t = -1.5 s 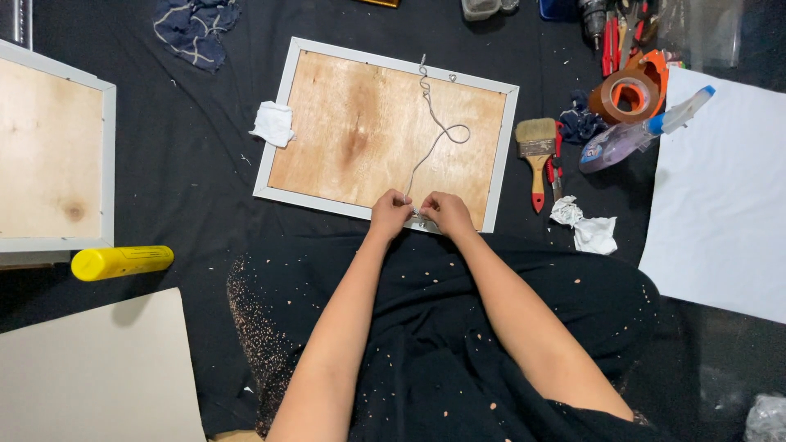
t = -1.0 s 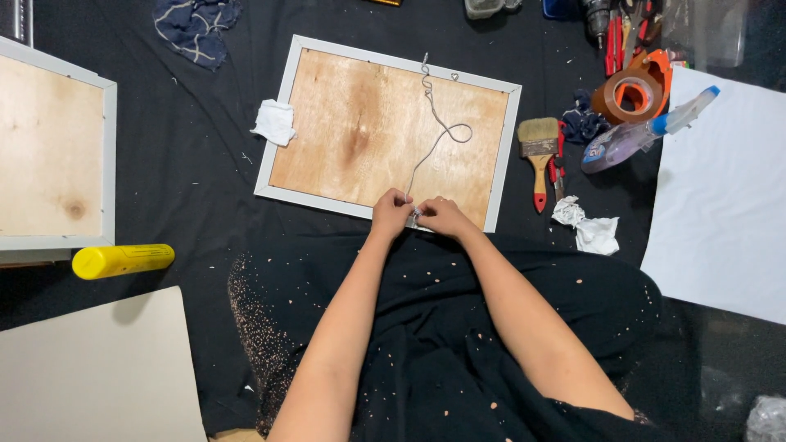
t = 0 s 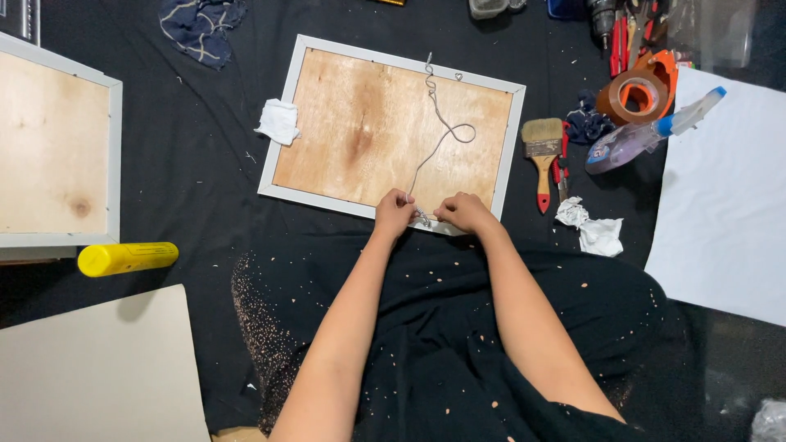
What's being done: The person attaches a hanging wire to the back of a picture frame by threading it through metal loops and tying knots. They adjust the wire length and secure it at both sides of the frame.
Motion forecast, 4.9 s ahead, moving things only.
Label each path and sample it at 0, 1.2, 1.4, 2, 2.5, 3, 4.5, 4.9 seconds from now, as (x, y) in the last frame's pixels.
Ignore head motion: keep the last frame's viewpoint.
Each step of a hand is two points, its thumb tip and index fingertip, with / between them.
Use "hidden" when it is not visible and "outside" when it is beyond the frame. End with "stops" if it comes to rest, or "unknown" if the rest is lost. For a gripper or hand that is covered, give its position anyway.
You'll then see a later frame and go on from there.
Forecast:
right hand: (436, 212)/(438, 218) (426, 211)/(430, 209) (427, 211)/(432, 208) (424, 211)/(420, 213) (421, 219)/(424, 216) (426, 208)/(429, 214) (425, 211)/(431, 208) (422, 213)/(420, 212)

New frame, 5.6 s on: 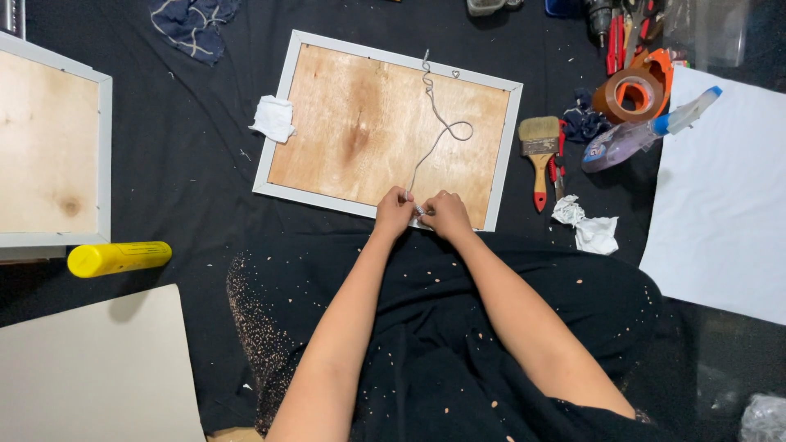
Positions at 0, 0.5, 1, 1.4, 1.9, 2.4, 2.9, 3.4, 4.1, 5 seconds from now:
right hand: (420, 218)/(424, 213) (425, 212)/(430, 217) (447, 205)/(454, 211) (419, 216)/(423, 211) (423, 212)/(429, 205) (421, 213)/(420, 209) (414, 231)/(421, 218) (425, 217)/(426, 214) (447, 193)/(453, 196) (424, 212)/(427, 209)

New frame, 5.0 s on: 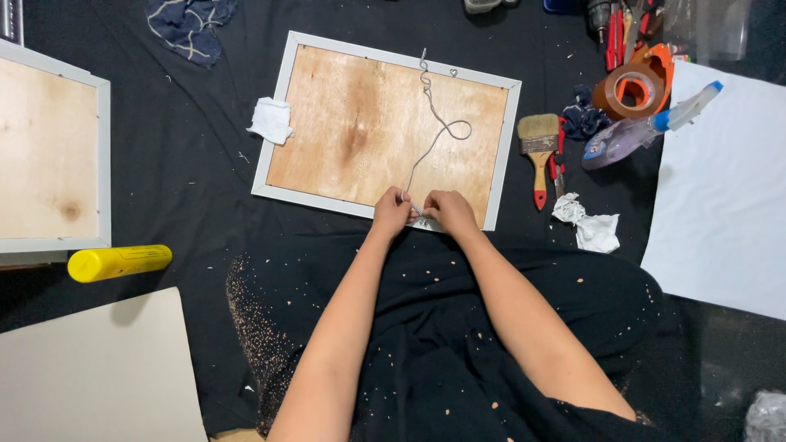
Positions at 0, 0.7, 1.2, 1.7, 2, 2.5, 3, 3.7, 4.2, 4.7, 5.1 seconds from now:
left hand: (410, 206)/(413, 201) (412, 200)/(402, 189) (425, 214)/(422, 220) (419, 217)/(418, 218) (422, 217)/(419, 217) (426, 217)/(422, 217) (423, 217)/(421, 217) (423, 215)/(421, 216) (425, 213)/(420, 215) (423, 215)/(420, 216) (415, 213)/(411, 219)

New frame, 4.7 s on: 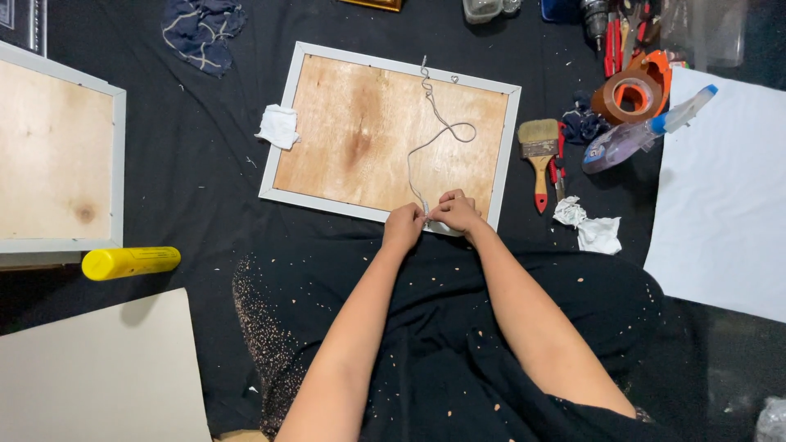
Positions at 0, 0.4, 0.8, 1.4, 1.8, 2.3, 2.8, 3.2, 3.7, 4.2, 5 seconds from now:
gray hanging wire: (445, 130) (444, 134) (441, 136) (436, 141) (433, 146) (433, 144) (428, 146) (427, 147) (420, 143) stops
left hand: (423, 218)/(421, 219) (416, 216)/(412, 222) (398, 204)/(406, 199) (412, 211)/(409, 209) (417, 215)/(416, 210) (427, 206)/(427, 202) (415, 220)/(412, 217) (419, 221)/(422, 218) (381, 188)/(367, 176) (403, 210)/(394, 210) (408, 208)/(410, 210)
right hand: (428, 217)/(428, 213) (426, 221)/(423, 214) (419, 222)/(421, 217) (421, 213)/(421, 209) (426, 218)/(425, 212) (427, 217)/(428, 212) (427, 217)/(425, 212) (430, 219)/(428, 215) (484, 177)/(493, 178) (414, 212)/(411, 208) (412, 213)/(410, 211)

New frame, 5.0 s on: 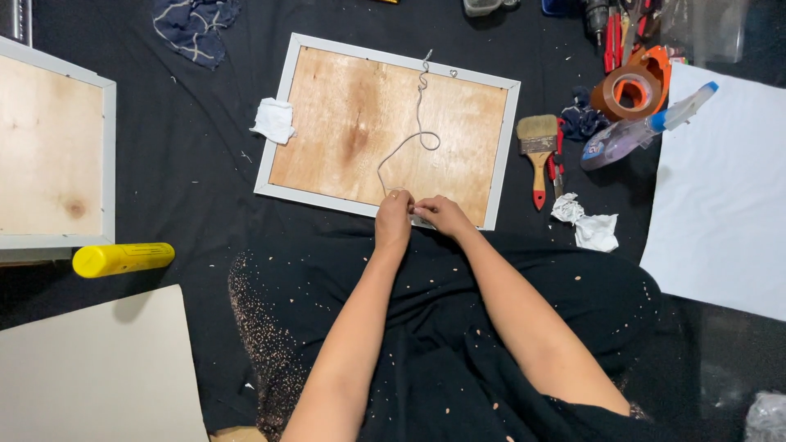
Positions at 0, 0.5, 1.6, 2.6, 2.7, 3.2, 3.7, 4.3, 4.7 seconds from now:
white picture frame with plywood back: (387, 131) (386, 134) (381, 129) (384, 128) (384, 128) (387, 132) (382, 142) (348, 164) (335, 212)
left hand: (407, 205)/(409, 206) (377, 199)/(360, 189) (344, 175)/(317, 170) (274, 173)/(253, 158) (275, 172)/(253, 157) (295, 178)/(254, 183) (367, 195)/(336, 215) (302, 228)/(280, 226) (266, 264)/(245, 252)
right hand: (411, 210)/(409, 207) (485, 182)/(491, 183) (476, 211)/(497, 212) (483, 187)/(501, 199) (482, 183)/(497, 196) (476, 183)/(497, 188) (474, 172)/(469, 182) (453, 192)/(442, 192) (424, 120)/(404, 150)

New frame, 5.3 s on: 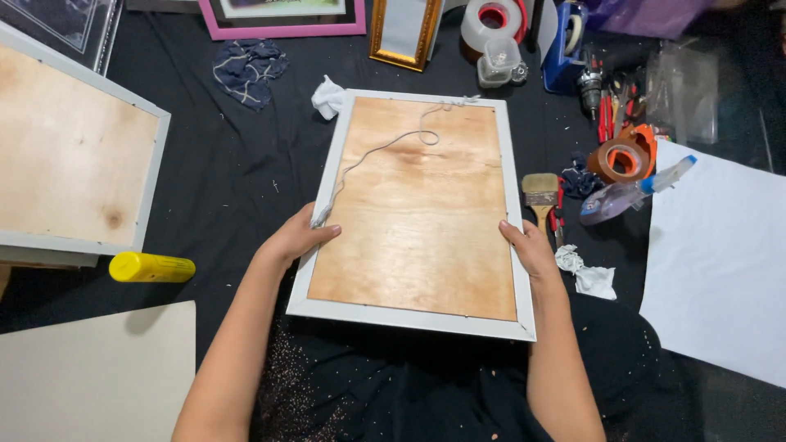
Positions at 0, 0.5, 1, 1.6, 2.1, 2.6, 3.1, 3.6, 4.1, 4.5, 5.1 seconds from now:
white picture frame with plywood back: (418, 203) (469, 197) (462, 198) (450, 193) (447, 189) (444, 189) (462, 185) (452, 181) (438, 172) (420, 161) (418, 162)
gray hanging wire: (416, 133) (416, 133) (416, 133) (416, 133) (416, 133) (416, 133) (416, 133) (416, 133) (416, 133) (498, 131) (481, 147)
left hand: (349, 230)/(327, 204) (389, 176)/(381, 157) (387, 163)/(383, 146) (374, 180)/(355, 161) (354, 224)/(327, 226) (350, 220)/(326, 213) (359, 193)/(342, 183) (366, 195)/(348, 178) (485, 178)/(488, 160) (511, 176)/(515, 161) (565, 249)/(560, 215)
right hand: (496, 223)/(503, 218) (527, 236)/(531, 241) (521, 234)/(511, 246) (484, 236)/(476, 248) (477, 235)/(471, 244) (506, 223)/(504, 228) (503, 233)/(504, 239) (482, 241)/(482, 246) (471, 236)/(473, 241) (446, 236)/(443, 233) (435, 246)/(429, 241)

